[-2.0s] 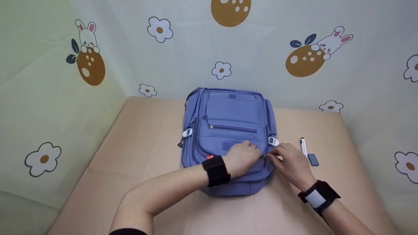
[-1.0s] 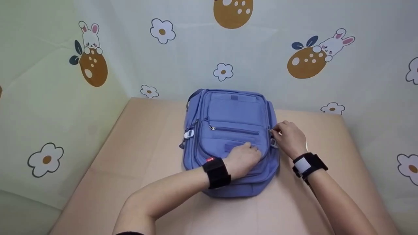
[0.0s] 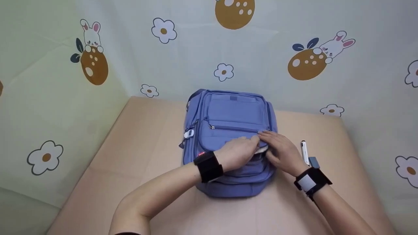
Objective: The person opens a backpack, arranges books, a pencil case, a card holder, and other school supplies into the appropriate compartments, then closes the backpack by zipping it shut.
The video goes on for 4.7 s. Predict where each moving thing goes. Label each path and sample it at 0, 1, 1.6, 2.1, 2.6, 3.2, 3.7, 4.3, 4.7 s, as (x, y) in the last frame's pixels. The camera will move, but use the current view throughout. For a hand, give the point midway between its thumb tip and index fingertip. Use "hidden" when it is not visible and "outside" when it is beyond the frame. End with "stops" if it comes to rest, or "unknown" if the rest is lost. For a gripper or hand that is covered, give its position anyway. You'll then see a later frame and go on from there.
left hand: (254, 148) (205, 130) (208, 118) (206, 116) stops
right hand: (261, 143) (261, 134) (264, 124) (262, 124) (263, 122) (263, 124) (299, 142) (300, 151) (298, 140)

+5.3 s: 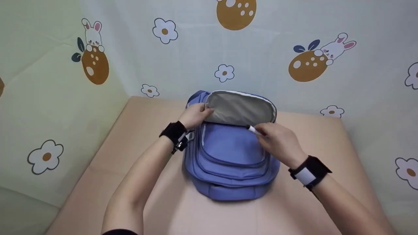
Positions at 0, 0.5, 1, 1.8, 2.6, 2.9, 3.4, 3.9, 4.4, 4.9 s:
white marker with black cap: (255, 132) (238, 129) (244, 133) (254, 138) stops
small blue-gray eraser: (314, 163) (314, 163) (314, 163) hidden hidden (312, 160) (310, 150) (256, 132) (237, 132) (240, 134)
right hand: (254, 134) (241, 133) (249, 133) (264, 139) (312, 164) (311, 166) (306, 153) (254, 136) (236, 136) (250, 124)

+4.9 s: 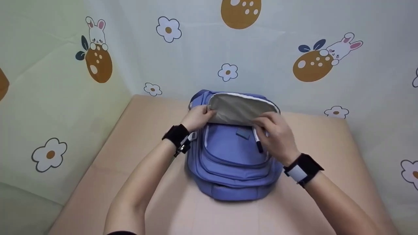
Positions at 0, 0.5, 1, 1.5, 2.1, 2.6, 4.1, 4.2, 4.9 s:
left hand: (209, 115) (208, 117) (211, 123) (216, 145) (212, 156) (227, 161) (261, 159) stops
right hand: (254, 124) (275, 118) (276, 128) (275, 140) (274, 156) (271, 159) (271, 133) (272, 134) (274, 140)

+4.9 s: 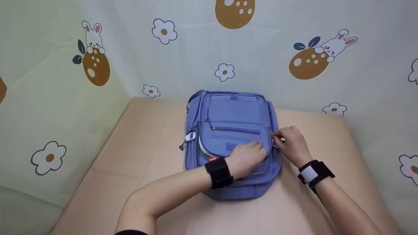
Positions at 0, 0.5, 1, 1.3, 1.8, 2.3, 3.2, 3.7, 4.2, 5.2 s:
left hand: (257, 157) (257, 158) (246, 158) (237, 157) (237, 158) (237, 158) (213, 156) (213, 156) (212, 156) (201, 149)
right hand: (271, 138) (273, 154) (272, 152) (272, 153) (272, 163) (264, 169) (264, 170) (241, 171) (235, 172) (234, 173)

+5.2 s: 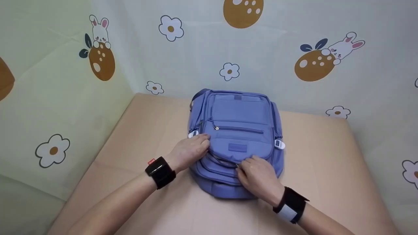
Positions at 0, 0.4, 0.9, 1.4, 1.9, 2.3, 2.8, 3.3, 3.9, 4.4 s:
left hand: (204, 147) (205, 150) (204, 151) (204, 151) (212, 164) (211, 164) (211, 159) (195, 147) (195, 148) unknown
right hand: (237, 172) (225, 170) (222, 167) (257, 163) (258, 164) (259, 164) (259, 164) (259, 163) (224, 161) unknown

